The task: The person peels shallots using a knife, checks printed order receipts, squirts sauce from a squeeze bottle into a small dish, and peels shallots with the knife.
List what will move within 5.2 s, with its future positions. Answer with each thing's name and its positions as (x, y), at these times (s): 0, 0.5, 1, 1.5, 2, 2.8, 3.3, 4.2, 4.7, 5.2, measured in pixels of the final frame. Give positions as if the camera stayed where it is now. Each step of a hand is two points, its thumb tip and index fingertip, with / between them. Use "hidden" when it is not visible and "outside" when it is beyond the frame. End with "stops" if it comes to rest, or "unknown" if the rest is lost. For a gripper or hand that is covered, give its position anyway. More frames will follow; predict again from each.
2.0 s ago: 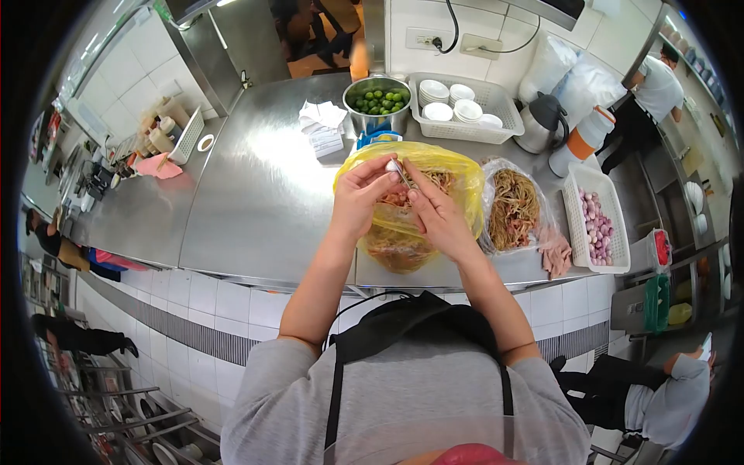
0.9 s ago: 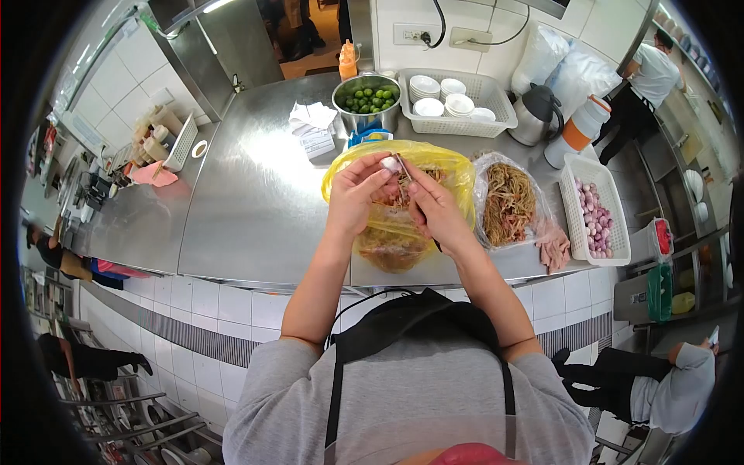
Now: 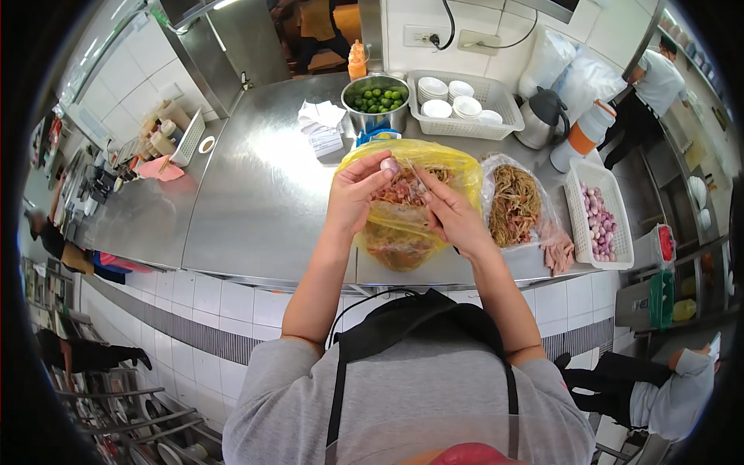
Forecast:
black-handled paring knife: (424, 186) (416, 186) (436, 188) (418, 187) (446, 184) (489, 185) (624, 223) (526, 236) (535, 224) (544, 224)
small shallot: (388, 166) (397, 170) (392, 169) (399, 168) (388, 168) (457, 181) hidden hidden hidden hidden
left hand: (387, 168)/(387, 150) (396, 173)/(397, 155) (387, 169)/(392, 150) (398, 169)/(399, 154) (383, 167)/(391, 150) (462, 186)/(451, 149) (545, 224)/(548, 219) (515, 197)/(512, 188) (523, 201)/(526, 190) (522, 190)/(521, 181)
right hand: (428, 188)/(419, 164) (419, 193)/(408, 166) (434, 187)/(426, 162) (419, 191)/(411, 164) (443, 182)/(436, 156) (469, 187)/(471, 183) (612, 211)/(620, 210) (533, 217)/(517, 206) (539, 206)/(531, 200) (549, 205)/(539, 197)

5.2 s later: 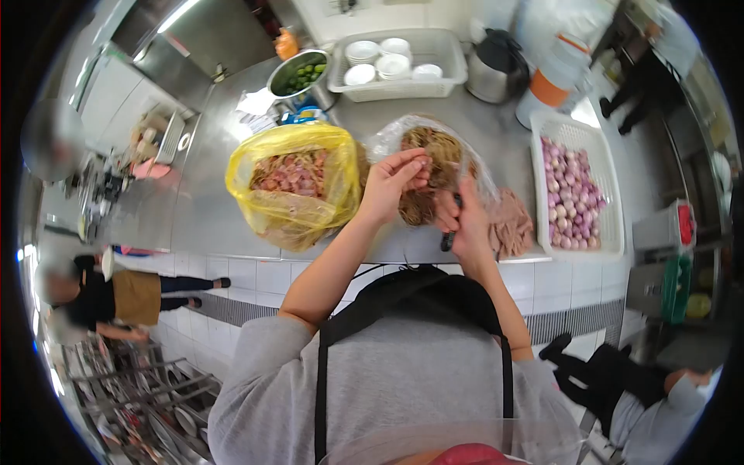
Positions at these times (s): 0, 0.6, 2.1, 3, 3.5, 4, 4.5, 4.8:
black-handled paring knife: (457, 201) (292, 196) (278, 185) (309, 179) (294, 183) (277, 181) (283, 183) (273, 184)
small shallot: (423, 166) (263, 172) (263, 171) (257, 171) (259, 166) stops
left hand: (415, 161)/(420, 148) (262, 174)/(258, 156) (260, 175)/(260, 159) (250, 174)/(254, 154) (253, 172)/(254, 151) (257, 170)/(254, 150) (248, 173)/(252, 151) (257, 169)/(257, 151)
right hand: (465, 176)/(452, 167) (281, 190)/(277, 161) (271, 187)/(268, 160) (296, 162)/(296, 141) (284, 177)/(284, 153) (270, 177)/(264, 154) (275, 179)/(271, 154) (266, 180)/(262, 155)

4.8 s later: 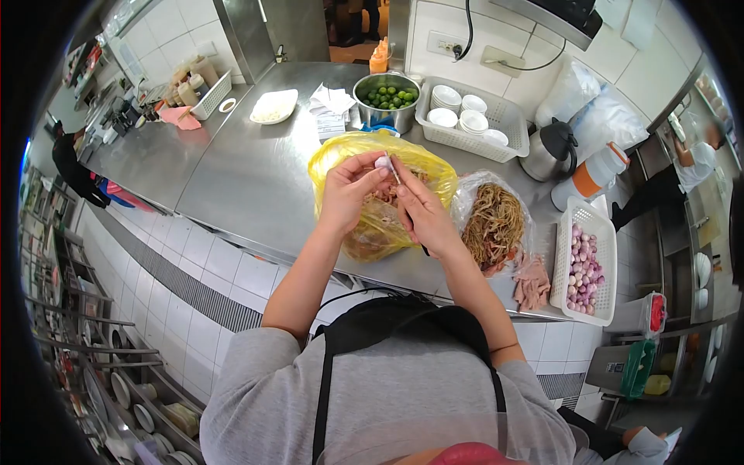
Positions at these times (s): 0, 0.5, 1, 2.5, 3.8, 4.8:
black-handled paring knife: (401, 189) (404, 196) (409, 202) (405, 200) (401, 183) (604, 254)
small shallot: (382, 164) (385, 165) (386, 165) (388, 161) (334, 165) hidden
left hand: (381, 168)/(383, 150) (386, 168)/(386, 151) (380, 167)/(388, 151) (379, 154)/(386, 146) (328, 166)/(338, 151) (483, 229)/(495, 217)
right hand: (402, 183)/(394, 157) (403, 186)/(397, 159) (408, 187)/(399, 163) (405, 181)/(395, 159) (385, 183)/(389, 175) (582, 243)/(590, 243)

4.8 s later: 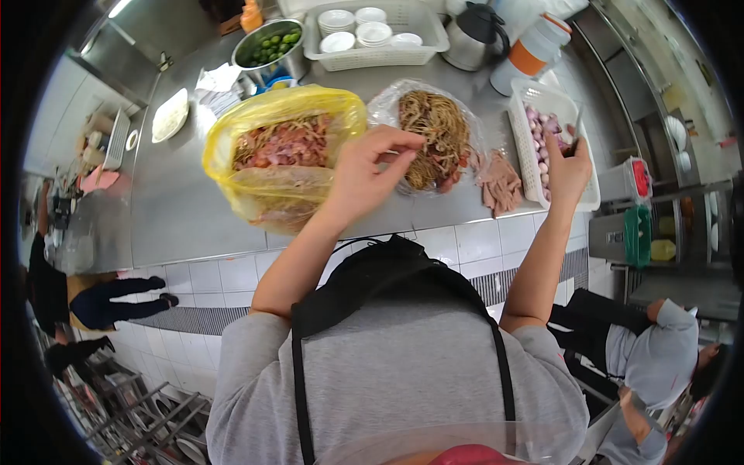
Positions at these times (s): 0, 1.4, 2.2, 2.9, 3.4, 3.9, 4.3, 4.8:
black-handled paring knife: (574, 139) (446, 169) (457, 156) (474, 138) (319, 165) (292, 164) (292, 162) (300, 150)
small shallot: hidden (434, 146) (436, 136) (416, 128) (282, 139) (266, 145) (263, 138) (259, 140)
left hand: (409, 153)/(418, 134) (430, 150)/(435, 139) (428, 133)/(428, 124) (408, 129)/(412, 114) (280, 140)/(274, 122) (264, 150)/(258, 132) (250, 143)/(253, 125) (258, 145)/(251, 128)
right hand: (542, 131)/(553, 128) (447, 144)/(440, 148) (462, 136)/(453, 137) (481, 117)/(475, 125) (308, 149)/(292, 125) (283, 141)/(276, 148) (284, 140)/(276, 145) (292, 147)/(281, 112)

